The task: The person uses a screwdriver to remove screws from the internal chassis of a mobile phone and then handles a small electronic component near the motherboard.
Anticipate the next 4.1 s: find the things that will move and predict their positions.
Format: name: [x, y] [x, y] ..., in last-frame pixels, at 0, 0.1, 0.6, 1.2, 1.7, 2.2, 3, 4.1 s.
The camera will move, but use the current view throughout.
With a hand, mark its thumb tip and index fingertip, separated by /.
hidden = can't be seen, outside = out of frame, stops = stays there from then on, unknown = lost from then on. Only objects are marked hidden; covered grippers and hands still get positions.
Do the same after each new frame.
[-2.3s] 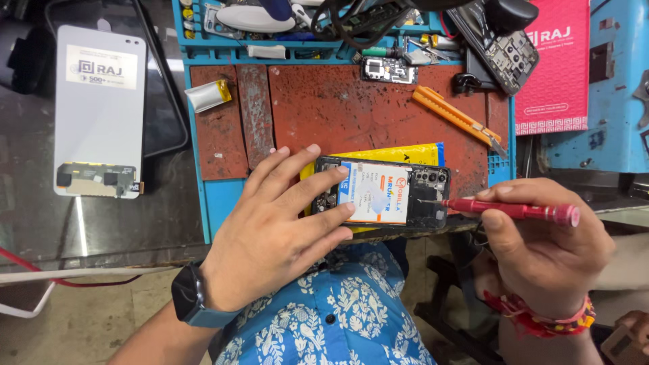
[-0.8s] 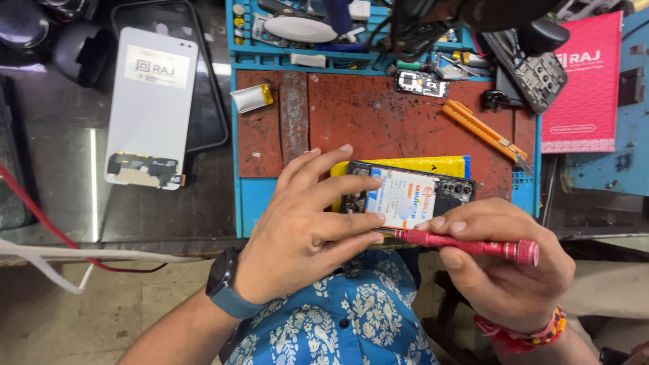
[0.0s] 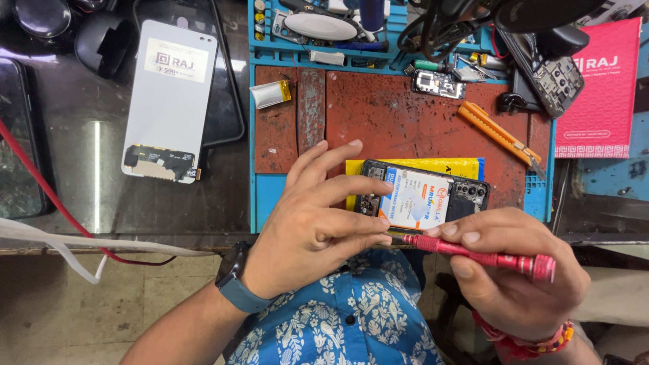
red precision screwdriver: [475, 254] [474, 255] [547, 228] [529, 225] [521, 224] [528, 223] [523, 229] [567, 215]
left hand: [384, 247]/[386, 233] [383, 246]/[385, 232] [385, 249]/[389, 209] [385, 249]/[390, 211] [387, 253]/[391, 214] [388, 252]/[391, 215] [388, 254]/[392, 216] [389, 257]/[392, 188]
right hand: [458, 254]/[473, 234] [457, 253]/[474, 236] [534, 228]/[547, 216] [516, 224]/[528, 211] [505, 239]/[517, 222] [495, 234]/[517, 208] [499, 243]/[509, 217] [546, 226]/[600, 164]

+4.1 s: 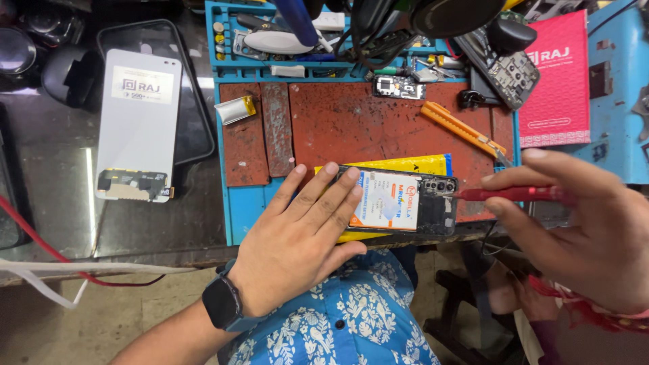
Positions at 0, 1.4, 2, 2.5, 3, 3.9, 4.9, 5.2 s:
red precision screwdriver: [512, 194] hidden [643, 79] [633, 71] [633, 67] outside [502, 209] [484, 192]
black smartphone with open back: [392, 202] [392, 202] [392, 202] [392, 202] [394, 200] [414, 159] [406, 160] [408, 163]
left hand: [362, 253]/[356, 187] [351, 252]/[350, 202] [354, 253]/[353, 203] [368, 254]/[371, 202] [401, 247]/[435, 182] [422, 159]/[457, 157] [388, 157]/[445, 151] [391, 164]/[448, 154]
right hand: [498, 206]/[531, 143] outside outside/[646, 79] [646, 88]/[639, 78] [635, 76]/[632, 70] outside [493, 196]/[492, 185] [474, 181]/[478, 157]

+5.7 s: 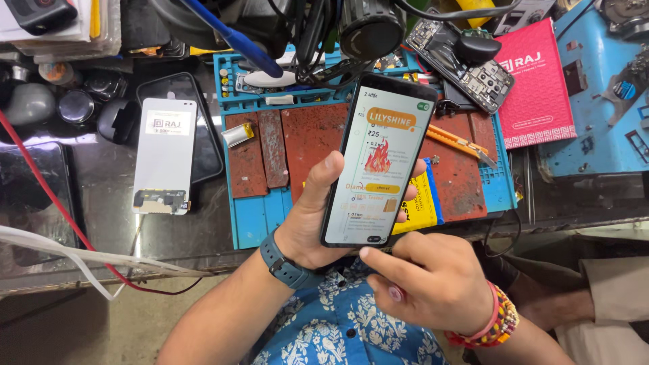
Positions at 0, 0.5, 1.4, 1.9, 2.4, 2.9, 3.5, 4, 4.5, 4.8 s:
red precision screwdriver: [396, 293] [419, 282] [475, 242] [482, 238] [567, 218] [470, 332] [511, 254] [562, 249] [529, 195] [466, 172]
black smartphone with open back: [378, 161] [378, 163] [384, 176] [383, 177] [382, 179] [390, 183] [395, 193] [385, 190] [397, 196] [377, 202]
left hand: [329, 153]/[404, 148] [326, 154]/[407, 152] [331, 172]/[410, 168] [335, 171]/[408, 164] [372, 189]/[399, 167] [347, 177]/[423, 170] [346, 190]/[421, 179] [364, 199]/[410, 178] [395, 238]/[401, 179] [381, 240]/[391, 188]
right hand: [380, 274]/[369, 255] [386, 267]/[388, 235] [430, 223]/[460, 184] [443, 214]/[469, 182] [530, 193]/[541, 181] [427, 316]/[428, 291] [460, 242]/[475, 207] [521, 215]/[529, 202] [495, 181]/[502, 170] [447, 173]/[444, 150]

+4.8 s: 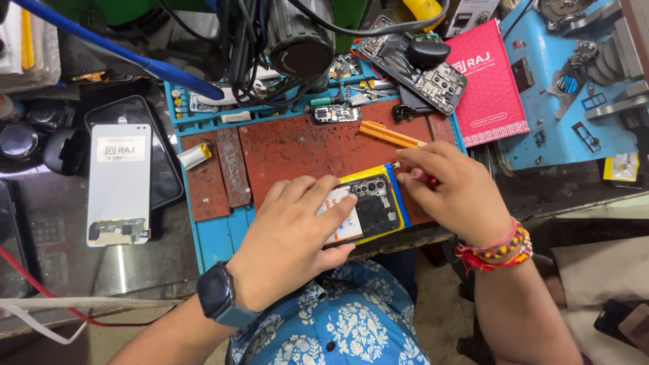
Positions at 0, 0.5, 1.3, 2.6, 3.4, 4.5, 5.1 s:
red precision screwdriver: [424, 176] [413, 167] [333, 138] [344, 163] [357, 158] [418, 168] [429, 159]
small silver metal component: [396, 164] [362, 160] [301, 153] [321, 169] [330, 146] hidden [396, 172]
left hand: [345, 253]/[350, 200] [348, 246]/[346, 195] [292, 163]/[293, 153] [288, 180]/[290, 165] [321, 152]/[327, 151] [304, 169]/[308, 169] [268, 194]/[276, 172]
right hand: [406, 178]/[400, 156] [411, 165]/[406, 157] [310, 150]/[311, 148] [331, 170]/[321, 160] [335, 149]/[331, 137] [401, 174]/[410, 168] [425, 145]/[407, 143]

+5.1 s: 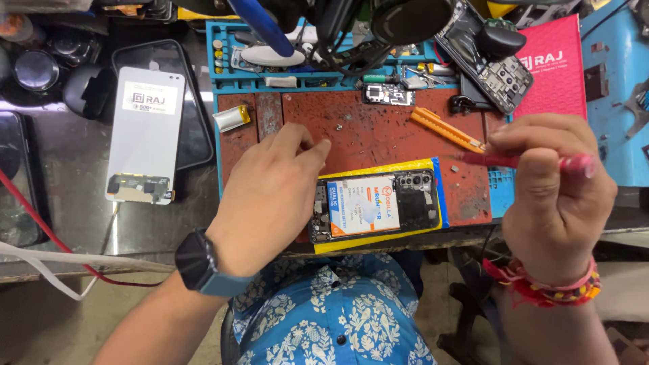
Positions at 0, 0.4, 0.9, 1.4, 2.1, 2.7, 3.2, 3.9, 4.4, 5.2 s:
red precision screwdriver: [522, 162] [429, 147] [425, 161] [447, 208] [490, 225] [451, 234] [447, 230] [419, 225] [420, 227] [443, 218]
black smartphone with open back: [375, 205] [375, 205] [375, 205] [375, 205] [369, 202] [361, 200] stops
left hand: [314, 169]/[325, 146] [309, 190]/[316, 172] [331, 190]/[332, 171] [358, 202]/[357, 191] [385, 244]/[395, 194] [387, 248]/[394, 205] [387, 248]/[396, 201] [383, 248]/[397, 201] [383, 249]/[396, 201] [380, 254]/[396, 200]
right hand: [526, 146]/[495, 140] [432, 138]/[424, 136] [438, 157]/[426, 151] [452, 216]/[444, 196] [475, 228]/[485, 213] [436, 241]/[448, 222] [432, 242]/[448, 224] [423, 247]/[431, 222] [426, 256]/[434, 231] [436, 225]/[438, 207]

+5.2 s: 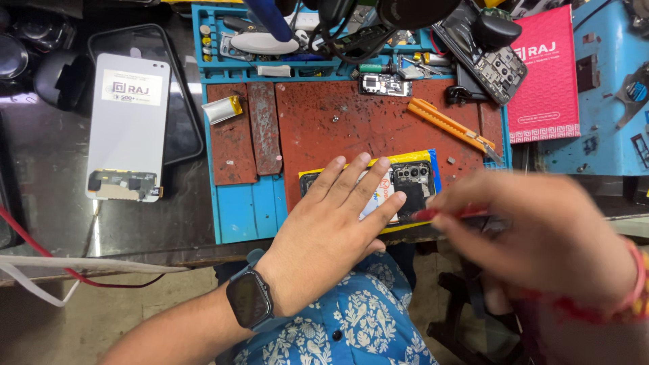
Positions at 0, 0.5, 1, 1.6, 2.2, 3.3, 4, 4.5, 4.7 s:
red precision screwdriver: [451, 213] [411, 123] [444, 177] [468, 209] [509, 215] [486, 201] [481, 199] [483, 202] [481, 205]
left hand: [382, 248]/[400, 193] [373, 253]/[371, 196] [358, 193]/[355, 171] [369, 207]/[374, 190] [405, 237]/[417, 204] [395, 234]/[416, 204] stops
right hand: [443, 220]/[447, 201] [402, 126]/[426, 114] [439, 178]/[479, 163] [451, 210]/[496, 204] [496, 219]/[523, 212] [470, 223]/[476, 190] [470, 226]/[473, 190] [467, 225]/[477, 193] [469, 221]/[478, 198]

